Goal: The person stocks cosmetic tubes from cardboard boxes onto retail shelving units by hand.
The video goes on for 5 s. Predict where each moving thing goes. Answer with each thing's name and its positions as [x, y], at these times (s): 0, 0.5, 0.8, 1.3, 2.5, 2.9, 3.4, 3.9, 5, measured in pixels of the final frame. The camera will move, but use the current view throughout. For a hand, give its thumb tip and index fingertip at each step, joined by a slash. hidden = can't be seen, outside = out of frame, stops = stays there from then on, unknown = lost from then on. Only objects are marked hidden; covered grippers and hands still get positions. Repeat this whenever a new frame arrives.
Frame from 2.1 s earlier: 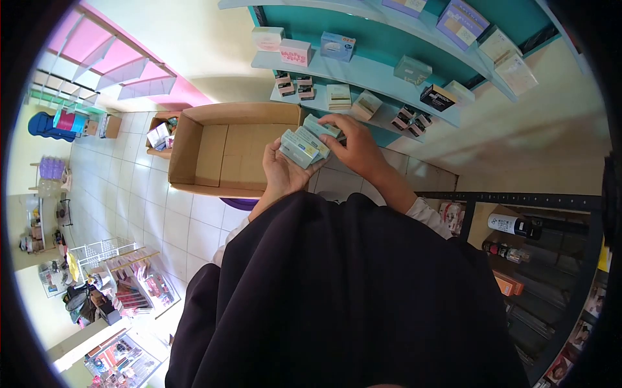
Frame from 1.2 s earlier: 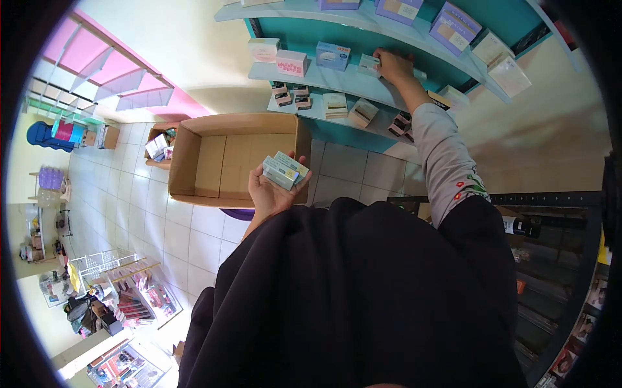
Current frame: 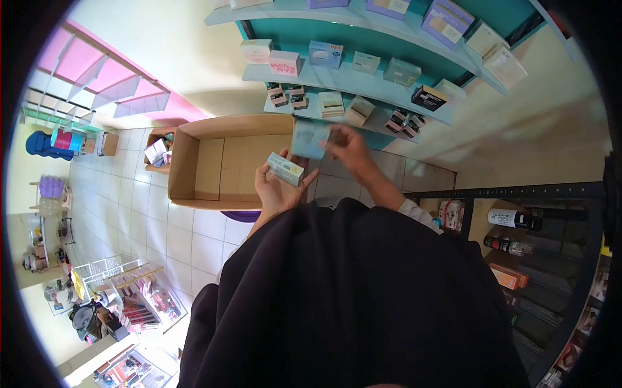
small mint-green carton: [310, 140] [365, 70] [365, 70] [365, 70] [365, 69] [365, 69] [365, 69] [365, 69] hidden
small mint-green carton: [285, 170] [272, 177] [273, 176] [274, 176] [363, 88] [363, 80] [363, 80] [366, 81] hidden
large empty cardboard box: [237, 163] [237, 163] [237, 163] [237, 163] [237, 163] [237, 163] [237, 163] [237, 163] [235, 197]
left hand: [268, 162]/[289, 148] [257, 171]/[273, 158] [258, 168]/[274, 156] [259, 169]/[276, 156] [264, 168]/[284, 164] [262, 172]/[278, 168] [261, 173]/[277, 169] [221, 195]/[230, 193] [191, 213]/[195, 212]
right hand: [323, 143]/[325, 132] [371, 75]/[377, 68] [372, 79]/[376, 72] [373, 79]/[377, 71] [369, 94]/[376, 87] [369, 90]/[375, 83] [371, 92]/[380, 82] [342, 140]/[342, 141] [281, 254]/[288, 249]

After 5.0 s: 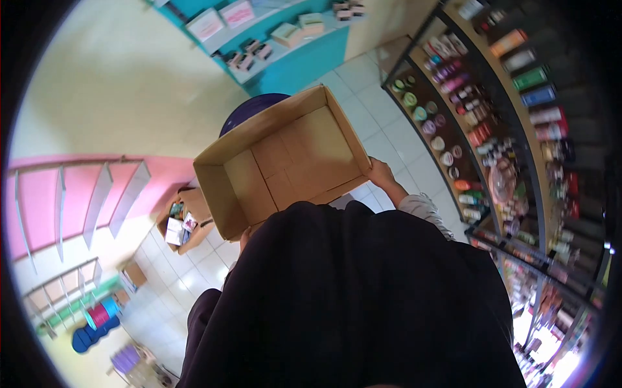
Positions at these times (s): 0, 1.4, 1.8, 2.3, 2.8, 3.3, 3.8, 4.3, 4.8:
large empty cardboard box: [282, 163] [373, 273] [371, 276] [370, 278] [377, 283] [394, 283] [410, 278] [382, 242] [382, 242]
cardboard box with red Vit logo: hidden [384, 348] [384, 348] [385, 349] [386, 356] [406, 375] [399, 341] [387, 324] [385, 324]
left hand: [254, 227]/[255, 226] [332, 260]/[333, 257] [340, 284]/[342, 275] [345, 293]/[346, 284] [353, 297]/[352, 285] [369, 294]/[370, 284] [377, 297]/[376, 291] [365, 293]/[364, 290] [336, 281]/[336, 273]
right hand: [367, 166]/[367, 159] [348, 322]/[347, 319] [359, 374]/[348, 366] [355, 364]/[355, 361] [359, 380]/[360, 377] outside [370, 374]/[369, 373] [359, 355]/[358, 354] [358, 350]/[357, 352]

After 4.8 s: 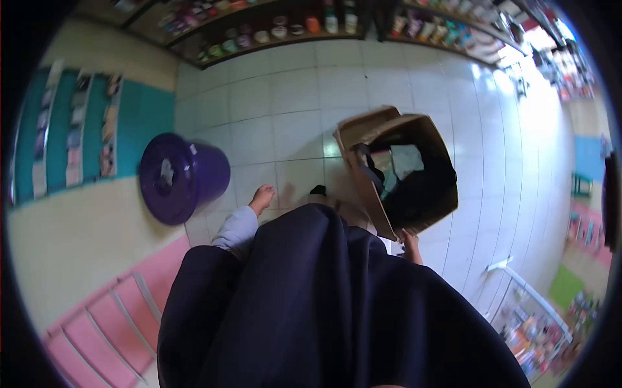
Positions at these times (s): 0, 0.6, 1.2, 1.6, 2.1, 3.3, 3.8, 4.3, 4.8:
cardboard box with red Vit logo: [405, 175] [394, 144] hidden hidden hidden [406, 160] stops
purple lidded bucket: [182, 178] [182, 178] [182, 178] [182, 178] [182, 178] [197, 231] [215, 273] [219, 280] [219, 280]
left hand: [275, 191]/[274, 187] [260, 288]/[255, 283] [236, 330]/[237, 327] [219, 334]/[221, 331] [210, 336]/[213, 333] [218, 341]/[220, 338] [231, 355]/[232, 353] [215, 330]/[211, 327] [212, 302]/[210, 304]
right hand: [403, 227]/[413, 231] [394, 183]/[406, 161] [245, 231]/[257, 233] [205, 237]/[208, 234] [190, 220]/[204, 216] [222, 262]/[219, 262] [241, 301]/[240, 300] [239, 321]/[244, 313] [209, 291]/[205, 281]

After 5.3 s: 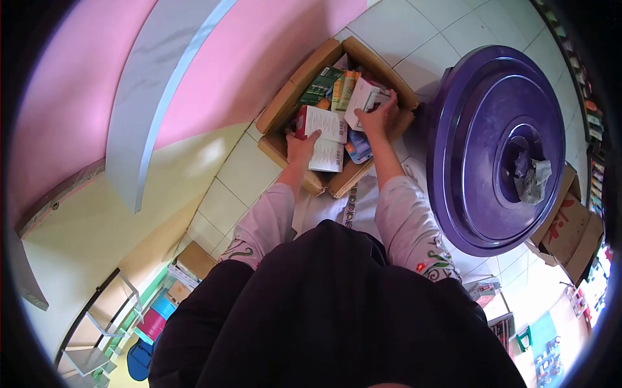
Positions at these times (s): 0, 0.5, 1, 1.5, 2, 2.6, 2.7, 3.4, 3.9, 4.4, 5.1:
red and white product box: [366, 104] [379, 174] outside outside [143, 351] [118, 311] stops
red and white product box: [324, 124] [290, 165] [183, 349] [188, 384] [179, 367] [173, 359] [172, 359] [161, 363] [149, 345] [124, 312] [127, 312]
red and white product box: [325, 155] [292, 206] [192, 358] outside [194, 373] [187, 365] [187, 365] [176, 370] [155, 361] stops
left hand: [317, 132]/[294, 133] [283, 188]/[253, 173] [192, 365]/[168, 340] outside/[184, 381] [185, 374]/[179, 368] [179, 366]/[175, 363] [179, 366]/[174, 363] [169, 369]/[162, 364] [158, 362]/[144, 355] stops
right hand: [358, 109]/[394, 91] [409, 217]/[403, 162] unknown

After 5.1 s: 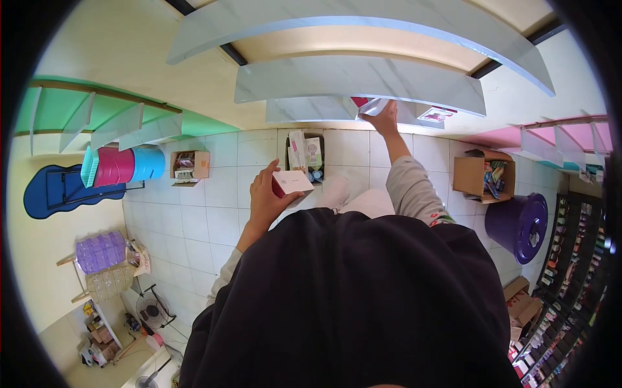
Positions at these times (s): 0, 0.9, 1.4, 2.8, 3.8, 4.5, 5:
red and white product box: [292, 185] [291, 177] [297, 165] [286, 106] stops
left hand: [302, 195]/[277, 160] [300, 187]/[275, 152] [294, 149]/[272, 140] [305, 107]/[276, 99] [299, 108]/[274, 93] [286, 106]/[267, 93] [347, 126]/[324, 102]
right hand: [361, 115]/[388, 95] [348, 115]/[380, 106] [305, 178]/[311, 143] [372, 194]/[371, 184] [398, 190]/[399, 182] [393, 187]/[394, 180] [401, 192]/[402, 184]

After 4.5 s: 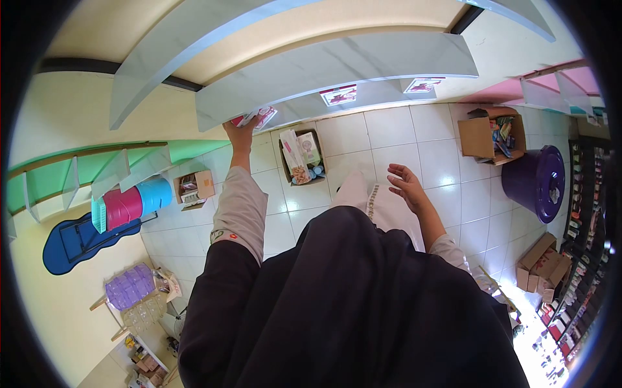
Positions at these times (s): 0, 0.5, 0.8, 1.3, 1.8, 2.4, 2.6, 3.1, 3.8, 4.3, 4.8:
left hand: [258, 116]/[235, 108] [325, 122]/[295, 102] [339, 100]/[330, 90] [333, 111]/[303, 90] [328, 159]/[300, 135] [336, 160]/[312, 132] [336, 161]/[313, 133] [354, 170]/[339, 145] [476, 179]/[471, 158] [497, 161]/[493, 150] [516, 144]/[509, 136]
right hand: [390, 178]/[391, 167] [399, 181]/[400, 170] [408, 187]/[408, 178] [431, 109]/[449, 91] [420, 86]/[441, 67] [421, 91]/[441, 69] [419, 89]/[437, 67] [450, 172]/[460, 164] [520, 236]/[518, 235] [537, 190]/[534, 189] [533, 145]/[533, 144]

